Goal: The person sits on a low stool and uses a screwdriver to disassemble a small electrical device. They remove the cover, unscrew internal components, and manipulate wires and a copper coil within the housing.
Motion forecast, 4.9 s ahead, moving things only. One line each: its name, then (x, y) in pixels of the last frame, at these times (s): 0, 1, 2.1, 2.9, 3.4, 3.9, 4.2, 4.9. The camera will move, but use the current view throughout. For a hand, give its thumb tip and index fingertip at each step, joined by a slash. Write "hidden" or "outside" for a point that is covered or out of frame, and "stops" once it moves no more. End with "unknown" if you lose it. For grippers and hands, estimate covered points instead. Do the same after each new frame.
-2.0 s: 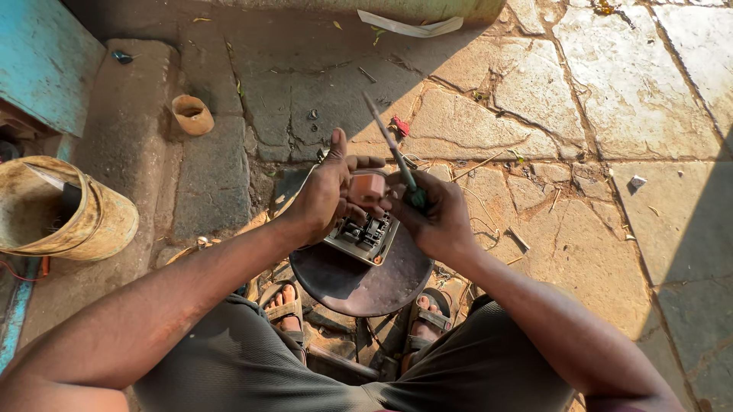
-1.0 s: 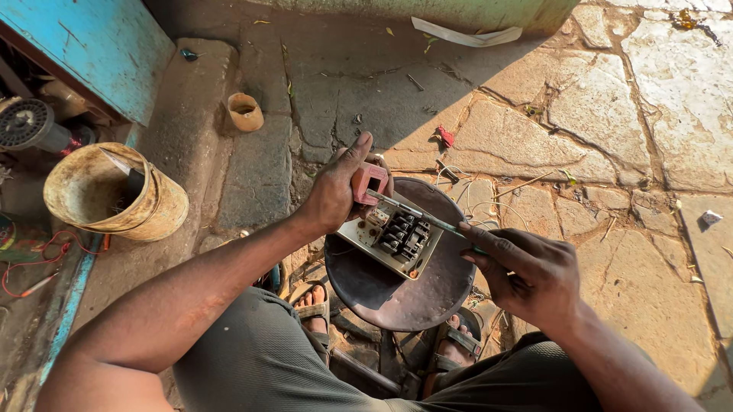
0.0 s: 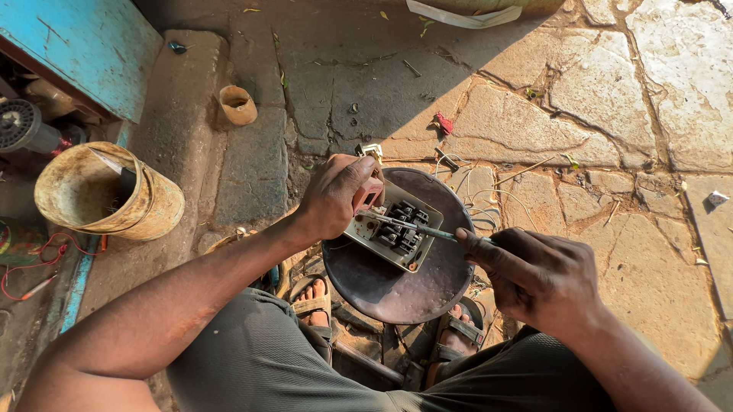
green-handled screwdriver: (435, 232) (435, 233) (438, 224) (417, 229) (414, 228) stops
copper coil in reddish square casing: (369, 192) (355, 190) (354, 185) (350, 191) (348, 194) (345, 196) stops
left hand: (369, 183)/(372, 179) (348, 165)/(364, 166) (337, 142)/(358, 187) (342, 161)/(344, 204) stops
right hand: (498, 260)/(461, 237) (489, 266)/(457, 233) (469, 262)/(454, 224) (452, 276)/(434, 233) (447, 272)/(430, 231) (446, 269)/(425, 233) (443, 266)/(425, 235) (444, 258)/(426, 232)

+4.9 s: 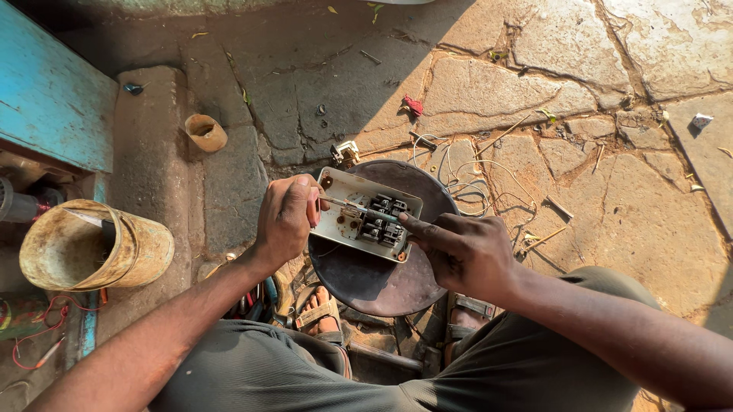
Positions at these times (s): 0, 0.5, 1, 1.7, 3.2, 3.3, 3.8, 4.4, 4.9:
green-handled screwdriver: (387, 217) (390, 202) (391, 210) (393, 218) (383, 220) (380, 206) (398, 157) (369, 185) (397, 157)
copper coil in reddish square casing: (313, 205) (298, 194) (305, 191) (317, 200) (314, 199) (309, 183) (322, 196) (365, 222) (386, 202)
left hand: (301, 176)/(313, 212) (281, 163)/(312, 180) (283, 161)/(312, 174) (302, 168)/(313, 209) (298, 165)/(312, 206) (289, 152)/(314, 184) (301, 153)/(338, 202) (344, 199)/(390, 215) (379, 189)/(399, 207)
right hand: (425, 244)/(401, 223) (434, 230)/(411, 202) (437, 240)/(413, 208) (440, 253)/(406, 216) (405, 236)/(393, 224) (404, 229)/(395, 214) (411, 200)/(408, 178) (384, 228)/(379, 202) (404, 204)/(402, 192)

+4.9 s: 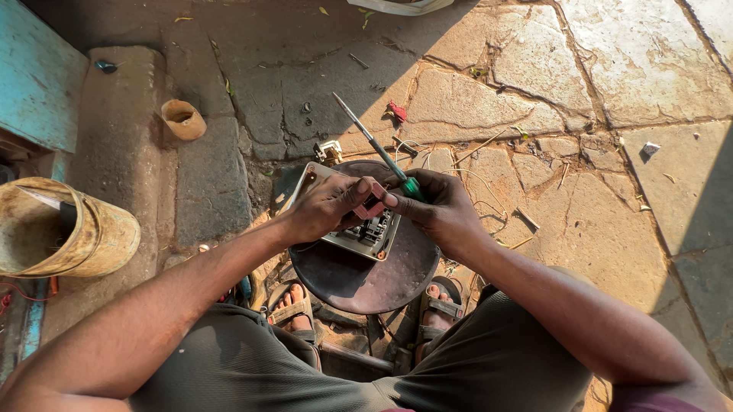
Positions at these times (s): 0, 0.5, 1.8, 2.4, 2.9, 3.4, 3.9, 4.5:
green-handled screwdriver: (385, 156) (375, 164) (387, 160) (390, 144) (408, 174) (400, 124) (387, 127) (385, 123)
copper coil in reddish square casing: (371, 199) (365, 210) (360, 204) (348, 202) (336, 195) (348, 200) (368, 185) (364, 184)
red plastic casing fragment: hidden hidden (374, 202) (387, 187) (418, 195) (408, 205) stops
left hand: (366, 185)/(383, 206) (365, 199)/(373, 223) (361, 212)/(373, 216) (346, 209)/(357, 217) (338, 200)/(343, 213) (347, 202)/(358, 217) (365, 190)/(384, 188) (370, 192)/(365, 206)
right hand: (389, 201)/(386, 191) (390, 201)/(379, 196) (388, 206)/(379, 195) (401, 179)/(400, 192) (412, 194)/(424, 195) (402, 159)/(406, 163) (386, 172)/(377, 175) (392, 165)/(382, 171)

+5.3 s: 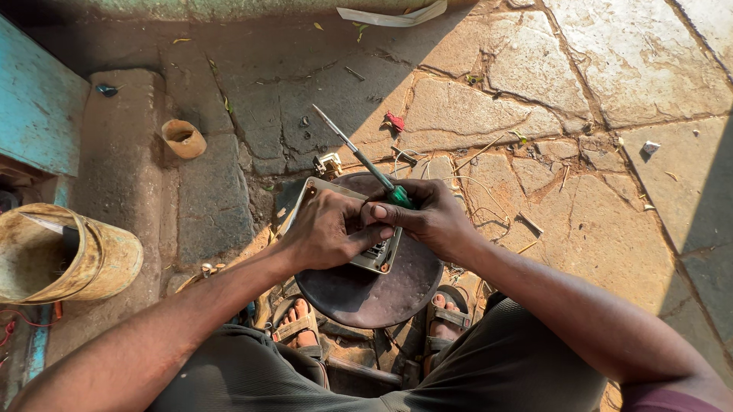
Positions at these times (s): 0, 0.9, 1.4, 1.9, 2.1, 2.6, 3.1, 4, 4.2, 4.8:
green-handled screwdriver: (366, 164) (348, 162) (366, 149) (403, 185) (406, 196) (386, 199) (388, 207) (392, 218) stops
copper coil in reddish square casing: (365, 216) (366, 210) (358, 195) (331, 173) (334, 176) (344, 187) (349, 196) (356, 216) (357, 215) (347, 215)
left hand: (387, 235)/(368, 239) (372, 218)/(369, 226) (365, 211)/(366, 200) (342, 185)/(342, 172) (351, 192)/(327, 198) (357, 203)/(355, 203) (360, 206)/(359, 207) (366, 223)/(358, 250) (368, 223)/(362, 247) (363, 226)/(353, 240)
right hand: (379, 211)/(372, 203) (366, 194)/(365, 195) (373, 188)/(368, 187) (422, 205)/(420, 189) (419, 213)/(416, 200) (421, 223)/(406, 192) (398, 223)/(421, 226) (406, 227)/(429, 232) (409, 226)/(434, 235) (410, 224)/(416, 224)

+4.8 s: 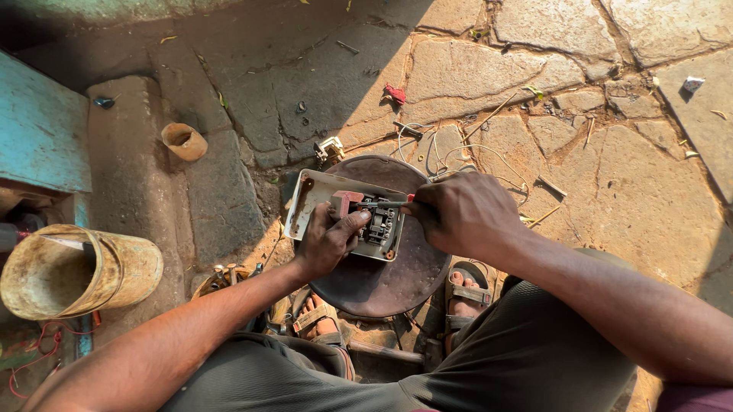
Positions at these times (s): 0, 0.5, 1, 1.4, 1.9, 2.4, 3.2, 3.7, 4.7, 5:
green-handled screwdriver: (392, 204) (388, 206) (383, 203) (379, 201) (377, 199) (375, 209) (361, 202) (364, 184) (349, 179) (392, 164)
copper coil in reddish square casing: (347, 205) (336, 201) (336, 196) (334, 186) (325, 178) (334, 191) (327, 187) (334, 171) (318, 158) (296, 166)
left hand: (364, 215)/(356, 229) (354, 211)/(362, 189) (354, 202)/(364, 213) (349, 196)/(349, 209) (344, 194)/(351, 179) (347, 208)/(351, 217) (337, 208)/(338, 215) (340, 167)/(348, 178) (320, 148)/(327, 162) (284, 140)/(305, 177)
right hand: (410, 210)/(417, 208) (400, 213)/(413, 215) (399, 211)/(423, 217) (392, 217)/(406, 208) (379, 220)/(389, 208) (385, 222)/(399, 218) (376, 219)/(391, 219) (378, 203)/(396, 206) (361, 199)/(375, 204) (405, 184)/(407, 184)

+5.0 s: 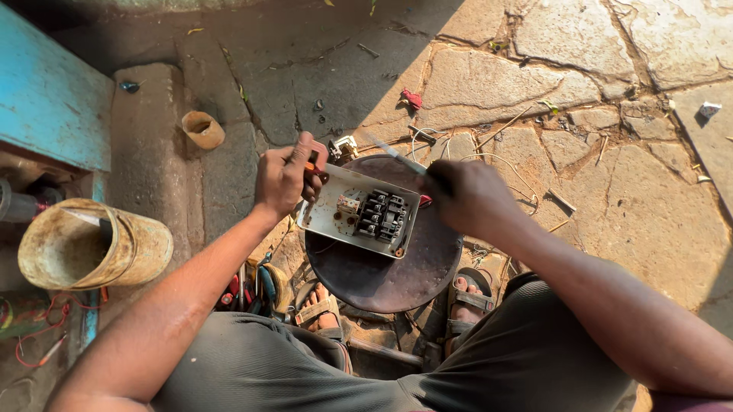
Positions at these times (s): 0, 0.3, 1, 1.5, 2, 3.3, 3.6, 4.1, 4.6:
green-handled screwdriver: (408, 162) (407, 146) (390, 146) (387, 147) (431, 126) (376, 231) stops
copper coil in reddish square casing: (314, 158) (338, 173) (380, 181) (375, 185) (372, 192) (372, 257) (372, 260) hidden hidden
left hand: (306, 130)/(322, 169) (338, 149)/(342, 192) (386, 173)/(371, 188) (375, 176)/(383, 187) (372, 184)/(374, 203) (387, 255)/(387, 246) (386, 254)/(386, 243) (387, 257)/(382, 250) (386, 258)/(383, 251)
right hand: (420, 182)/(421, 183) (419, 181)/(420, 166) (382, 202)/(387, 190) (379, 206)/(383, 189) (443, 180)/(440, 157) (377, 243)/(363, 219) (376, 236)/(366, 219) (379, 239)/(368, 221) (377, 244)/(368, 226)

